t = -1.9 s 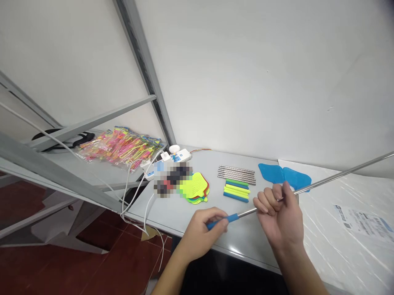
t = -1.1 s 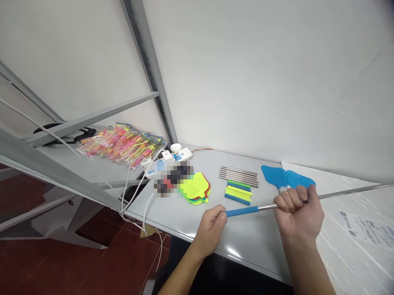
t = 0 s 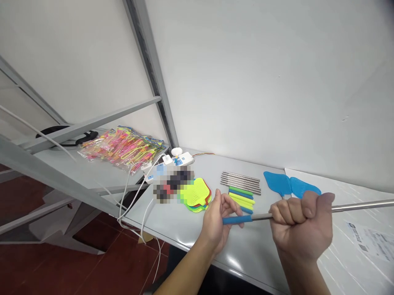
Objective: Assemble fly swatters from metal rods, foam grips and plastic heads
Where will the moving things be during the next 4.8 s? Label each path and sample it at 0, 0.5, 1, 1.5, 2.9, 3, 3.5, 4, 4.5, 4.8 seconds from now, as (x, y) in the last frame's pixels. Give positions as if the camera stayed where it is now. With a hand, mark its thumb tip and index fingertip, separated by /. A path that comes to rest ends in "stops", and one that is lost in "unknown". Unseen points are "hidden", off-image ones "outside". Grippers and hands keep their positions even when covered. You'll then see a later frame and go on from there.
blue fly swatter: (339, 208) (331, 204) (336, 190) outside (279, 216) (278, 213) (283, 198) (281, 203) (281, 194) (281, 193)
blue fly swatter: (304, 188) (304, 188) (304, 188) (304, 188) (304, 188) (304, 188) (304, 188) (304, 188) (304, 188) (325, 199)
left hand: (217, 189)/(233, 209) (216, 188)/(231, 207) (247, 217)/(244, 226) (271, 217)/(264, 228) unknown
right hand: (330, 193)/(309, 218) (319, 193)/(300, 218) (286, 190)/(278, 211) (352, 183)/(351, 202) (336, 191)/(326, 196) (317, 192)/(304, 195) (316, 174)/(297, 175) (302, 185)/(285, 181) (305, 206)/(299, 204) (307, 215)/(299, 215)

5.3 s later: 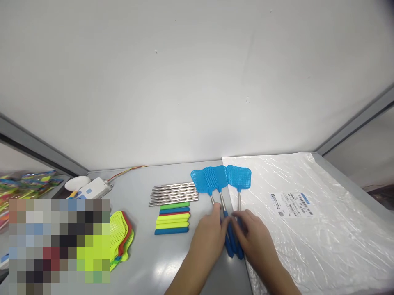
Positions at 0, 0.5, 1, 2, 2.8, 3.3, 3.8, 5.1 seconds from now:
blue fly swatter: (212, 201) (217, 205) (213, 201) (202, 218) stops
blue fly swatter: (223, 203) (229, 202) (226, 211) stops
blue fly swatter: (239, 202) (238, 204) (242, 205) (228, 208) stops
telescopic metal rod: hidden hidden hidden (167, 190) (167, 191) (147, 203) (180, 226) outside
blue foam grip: (172, 231) (172, 231) (172, 231) (172, 231) (172, 231) (172, 231) (172, 241) (183, 271)
left hand: (225, 217)/(223, 211) (228, 222)/(229, 218) (222, 215)/(221, 212) (172, 242)/(178, 238) (157, 264)/(163, 262) (138, 274)/(148, 260) (155, 262)/(162, 249) (191, 285)/(187, 277)
right hand: (234, 220)/(232, 217) (237, 221)/(232, 218) (240, 220)/(236, 214) (221, 223)/(221, 219) (169, 188)/(171, 190) (161, 202)/(161, 198) (190, 228)/(190, 225) (189, 255)/outside

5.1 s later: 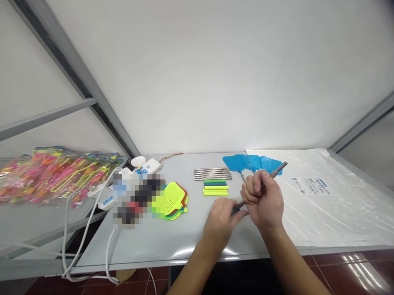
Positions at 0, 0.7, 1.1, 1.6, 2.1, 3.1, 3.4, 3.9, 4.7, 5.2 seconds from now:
telescopic metal rod: (263, 185) (246, 186) (216, 199) (194, 203) (141, 224) (167, 203) (170, 202) (167, 201) (198, 228) (230, 256)
blue foam grip: (234, 211) (237, 212) (224, 216) (207, 221) (160, 242) (176, 220) (174, 220) (167, 219) hidden hidden
blue plastic swatter head: hidden hidden hidden hidden hidden (173, 189) (185, 213) (203, 214) (224, 218) (256, 229)
left hand: (247, 211)/(240, 211) (240, 209)/(239, 217) (216, 215)/(223, 226) (200, 219)/(205, 224) (151, 226)/(156, 234) (176, 217)/(171, 203) (179, 217)/(174, 203) (175, 213)/(172, 202) (220, 229)/(222, 218) (228, 259)/(240, 257)
right hand: (260, 171)/(260, 192) (251, 168)/(250, 180) (220, 171)/(220, 197) (204, 179)/(202, 197) (180, 213)/(178, 205) (185, 211)/(179, 206) (191, 210)/(194, 203) (219, 207)/(222, 207) (225, 266)/(215, 272) (263, 241)/(256, 229)

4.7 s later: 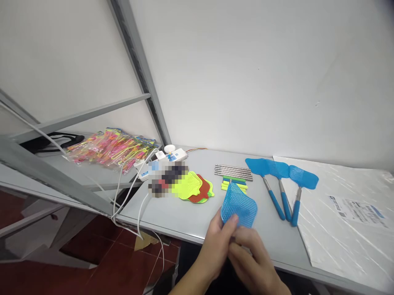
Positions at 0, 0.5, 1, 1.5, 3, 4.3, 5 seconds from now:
telescopic metal rod: (214, 206) (238, 231) (252, 248) (246, 242) (240, 246) (299, 257) (314, 251)
blue plastic swatter head: (239, 207) (272, 226) (306, 223) (297, 214) (274, 213) outside outside
left hand: (234, 214)/(237, 207) (238, 241)/(250, 246) (247, 257)/(252, 267) (239, 250)/(243, 261) (235, 251)/(241, 269) (230, 288)/outside (197, 278)/(189, 291)
right hand: (233, 249)/(223, 248) (278, 237)/(271, 226) (312, 226)/(307, 216) (298, 217)/(298, 214) (276, 216)/(277, 221) (340, 239)/(316, 235) (351, 230)/(330, 234)

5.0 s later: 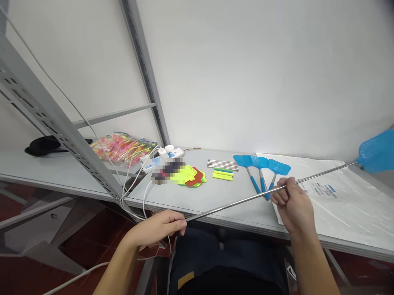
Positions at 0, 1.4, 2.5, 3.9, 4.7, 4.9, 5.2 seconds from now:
telescopic metal rod: (265, 193) (236, 207) (228, 209) (255, 170) stops
blue foam grip: hidden hidden (205, 260) (260, 177) (262, 185) stops
blue plastic swatter head: (379, 153) (305, 170) (243, 176) (249, 157) (252, 161) stops
left hand: (190, 223)/(184, 238) (203, 224)/(197, 241) (227, 208)/(229, 228) (239, 179)/(242, 184) (235, 176)/(238, 180) (236, 175)/(239, 178) (235, 176)/(235, 180)
right hand: (286, 178)/(276, 185) (280, 178)/(273, 185) (236, 190)/(225, 193) (258, 174)/(260, 177) (259, 180)/(260, 180) (259, 181)/(260, 180) (255, 178)/(259, 179)

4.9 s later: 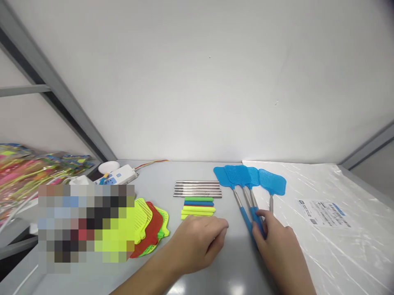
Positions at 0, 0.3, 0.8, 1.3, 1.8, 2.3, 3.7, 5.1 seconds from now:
yellow plastic swatter head: (123, 226) (123, 226) (130, 229) (129, 228) (188, 258) (195, 250) (204, 268) (204, 268)
yellow foam grip: (192, 217) (192, 217) (192, 217) (194, 223) (213, 220) (217, 252) (177, 250) (190, 256)
telescopic metal rod: (197, 182) (197, 182) (197, 182) (197, 182) (197, 182) (197, 182) (197, 182) (219, 227)
left hand: (222, 233)/(227, 237) (220, 239)/(221, 242) (119, 260)/(130, 246) (125, 250)/(137, 244) outside (225, 290)/(230, 279) (175, 240)/(186, 254) (196, 259)/(199, 264)
right hand: (257, 222)/(256, 217) (252, 222)/(256, 217) (203, 237)/(206, 229) (199, 228)/(203, 225) (216, 225)/(220, 222) (231, 260)/(226, 242) (195, 183)/(194, 181) (212, 228)/(213, 232)

